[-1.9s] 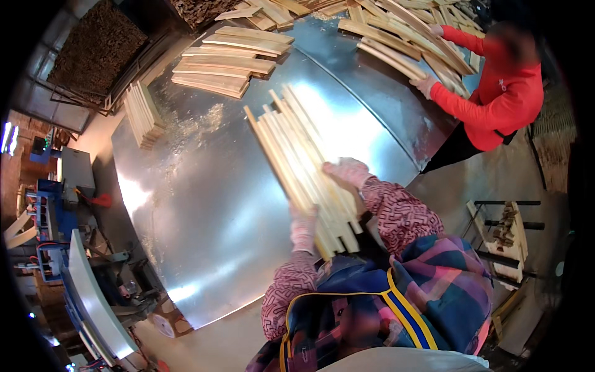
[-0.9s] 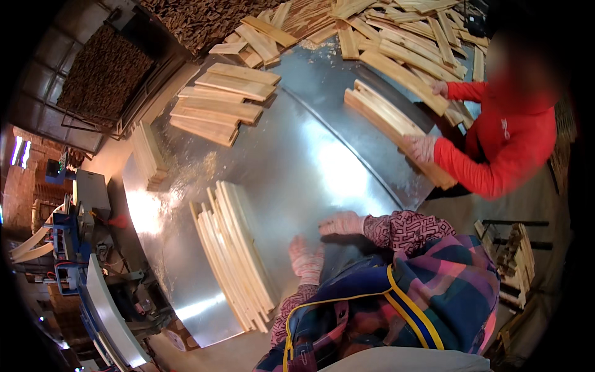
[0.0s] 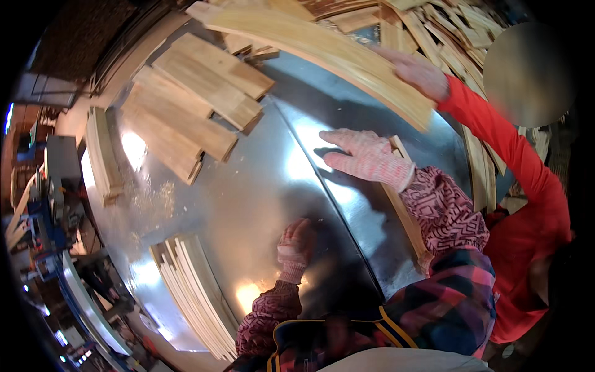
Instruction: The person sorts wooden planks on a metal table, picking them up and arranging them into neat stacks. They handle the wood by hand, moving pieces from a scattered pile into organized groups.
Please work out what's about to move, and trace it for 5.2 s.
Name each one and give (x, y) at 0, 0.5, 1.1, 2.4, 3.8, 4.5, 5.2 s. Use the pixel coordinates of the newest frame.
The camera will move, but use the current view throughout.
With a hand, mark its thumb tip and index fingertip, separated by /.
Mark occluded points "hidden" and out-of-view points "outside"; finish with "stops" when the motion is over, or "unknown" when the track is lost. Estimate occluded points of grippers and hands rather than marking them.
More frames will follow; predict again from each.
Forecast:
long pale wooden plank: (391, 30) (391, 30) (331, 34) (344, 64) (328, 84) (307, 185) (240, 331)
tan wooden plank: hidden hidden (404, 42) (404, 42) (404, 42) (422, 104) (345, 211)
left hand: (310, 235)/(306, 221) (310, 240)/(309, 228) (304, 184)/(299, 171) (276, 190)/(285, 182) (315, 184)/(301, 171) (312, 204)/(300, 182) (262, 323)/(244, 311)
right hand: (329, 161)/(325, 139) (343, 93)/(355, 83) (337, 94)/(352, 78) (316, 106)/(334, 92) (387, 55)/(393, 56) (453, 137)/(426, 119) (366, 237)/(346, 256)

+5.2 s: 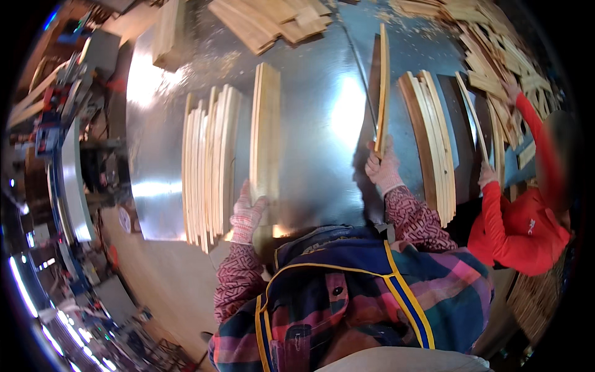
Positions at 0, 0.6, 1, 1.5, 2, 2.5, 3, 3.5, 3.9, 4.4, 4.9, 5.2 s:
smaller bundle of wooden slats: (430, 144) (430, 144) (430, 144) (430, 144) (430, 144) (430, 144) (299, 151) (245, 155) stops
tan wooden plank: (382, 93) (314, 181) (358, 300) hidden hidden hidden hidden hidden hidden hidden hidden hidden
left hand: (263, 197)/(249, 183) (301, 211)/(295, 193) (323, 254)/(337, 255) (340, 289)/(356, 281) (336, 284)/(346, 272) (331, 204)/(325, 182) (308, 207)/(287, 193) (331, 230)/(330, 206) (409, 133)/(404, 122) (473, 40)/(476, 30) (478, 38)/(482, 32) (478, 52)/(478, 50)
right hand: (390, 136)/(370, 146) (302, 239)/(312, 223) (348, 285)/(349, 283) (314, 296)/(321, 298) (403, 281)/(411, 275) (385, 173)/(393, 165) (302, 173)/(320, 168) (327, 190)/(326, 184) (471, 88)/(472, 83) (501, 58)/(501, 61) (489, 59)/(498, 60) (477, 80)/(482, 83)

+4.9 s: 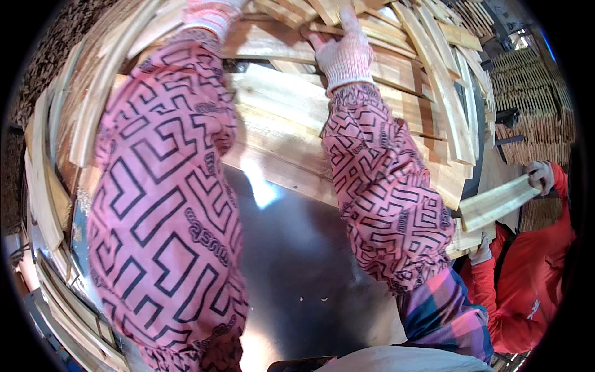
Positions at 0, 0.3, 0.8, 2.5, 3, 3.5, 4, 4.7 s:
pinkish wooden plank: hidden (200, 107) outside outside outside outside outside outside
left hand: (248, 22)/outside (270, 70)/(266, 62) outside outside/(165, 371) outside outside outside outside
right hand: (308, 36)/(326, 16) (316, 104)/(329, 95) outside (381, 343)/(381, 321) (301, 363)/(302, 317) outside outside outside

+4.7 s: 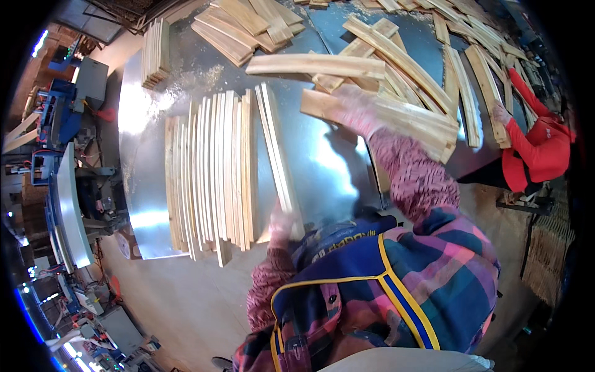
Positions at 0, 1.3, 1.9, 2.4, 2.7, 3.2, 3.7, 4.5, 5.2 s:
wide knotty wooden plank: (316, 65) (316, 65) (316, 65) (316, 65) (316, 65) (361, 53) (325, 105) (197, 178) (209, 168)
light wooden plank: (372, 113) (333, 147) (206, 168) (202, 178) (202, 178) (202, 178) (202, 178) hidden hidden
pink-streaked wooden plank: hidden (382, 124) (357, 150) (295, 141) (287, 150) stops
pale wooden plank: hidden (400, 117) (400, 117) (370, 111) (329, 151) (293, 140) stops
whitish wooden plank: hidden hidden hidden hidden (380, 114) (380, 114) (380, 114) (318, 146) (304, 163)
yellowish wooden plank: hidden hidden hidden hidden (398, 115) (398, 115) (398, 115) (398, 115) (332, 139)
left hand: (299, 216)/(291, 201) (297, 146)/(307, 121) (234, 190)/(221, 187) (302, 201)/(285, 180) (301, 196)/(280, 174) (306, 200)/(279, 176) (336, 152)/(339, 143) (206, 235)/(192, 221) (226, 220)/(204, 213)
right hand: (334, 114)/(335, 99) (349, 166)/(336, 156) (385, 180)/(366, 187) (416, 148)/(419, 113) (343, 183)/(348, 160) (323, 77)/(322, 81) (349, 161)/(350, 141) (328, 172)/(332, 167) (329, 171)/(336, 161)

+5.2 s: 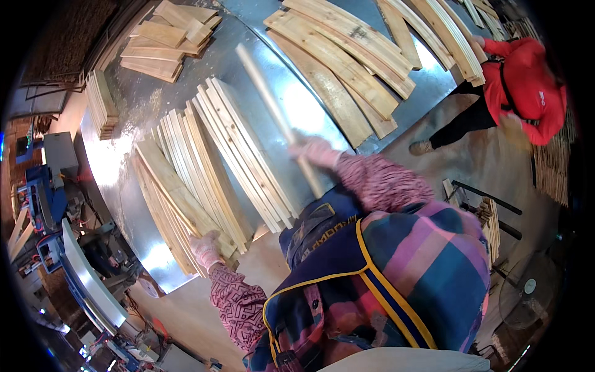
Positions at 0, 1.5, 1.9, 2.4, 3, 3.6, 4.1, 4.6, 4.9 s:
yellowish wooden plank: (279, 116) (261, 152) (261, 152) hidden hidden hidden hidden hidden hidden
knotty yellow wooden plank: (337, 63) (322, 92) (266, 147) (266, 147) hidden hidden hidden hidden hidden
brownish wooden plank: (324, 91) (324, 91) (324, 91) (273, 129) (263, 140) hidden hidden hidden hidden
light tan wooden plank: (355, 51) (355, 51) (355, 51) (355, 51) (317, 58) (269, 124) hidden hidden hidden
wide yellowish wooden plank: hidden hidden hidden (362, 32) (362, 32) (344, 49) (227, 110) (188, 189) (185, 192)
pair of wooden planks: hidden hidden hidden hidden (349, 22) (349, 22) (335, 20) (299, 99) (282, 138)
left hand: (215, 233)/(195, 235) (205, 211)/(177, 197) (205, 217)/(174, 203) (247, 171)/(218, 170) (265, 172)/(224, 170) (301, 143)/(269, 127) (260, 187)/(251, 180) (219, 230)/(182, 219) (214, 232)/(180, 221)
right hand: (288, 149)/(296, 135) (342, 122)/(334, 116) (293, 169)/(293, 155) (285, 171)/(292, 154) (335, 107)/(337, 90) (370, 115)/(379, 94) (356, 61)/(374, 41) (326, 153)/(324, 139) (355, 86)/(363, 81)

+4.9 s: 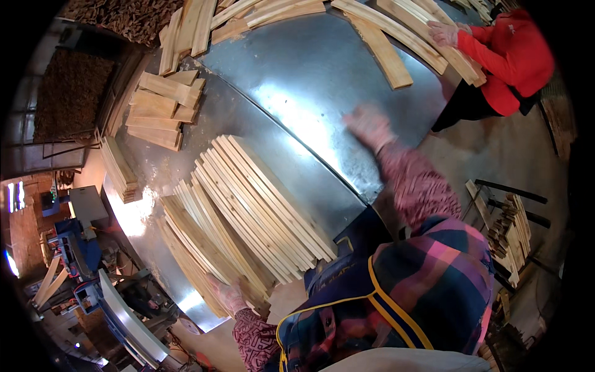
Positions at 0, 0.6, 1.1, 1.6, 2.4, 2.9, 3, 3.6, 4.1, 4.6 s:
golden wooden plank: (383, 51) (383, 51) (335, 53) (344, 71) (262, 217) (274, 170) stops
pale yellow wooden plank: hidden hidden hidden hidden hidden (291, 6) (291, 6) (311, 27) (342, 72) (237, 201)
reddish tan wooden plank: hidden hidden hidden hidden hidden (251, 21) (251, 21) (293, 83) (346, 127) (346, 127)
left hand: (237, 281)/(206, 274) (236, 279)/(204, 272) (229, 285)/(200, 282) (263, 243)/(236, 234) (239, 266)/(223, 254) (233, 270)/(214, 271) (233, 273)/(207, 270) (229, 276)/(194, 274) (227, 264)/(194, 263) (255, 220)/(240, 218)
right hand: (347, 123)/(355, 115) (354, 104)/(366, 89) (308, 91)/(313, 73) (365, 96)/(343, 95) (301, 178)/(289, 166) (290, 57)/(287, 47) (282, 38)/(277, 24) (305, 84)/(288, 82) (338, 117)/(360, 92) (308, 209)/(304, 198)

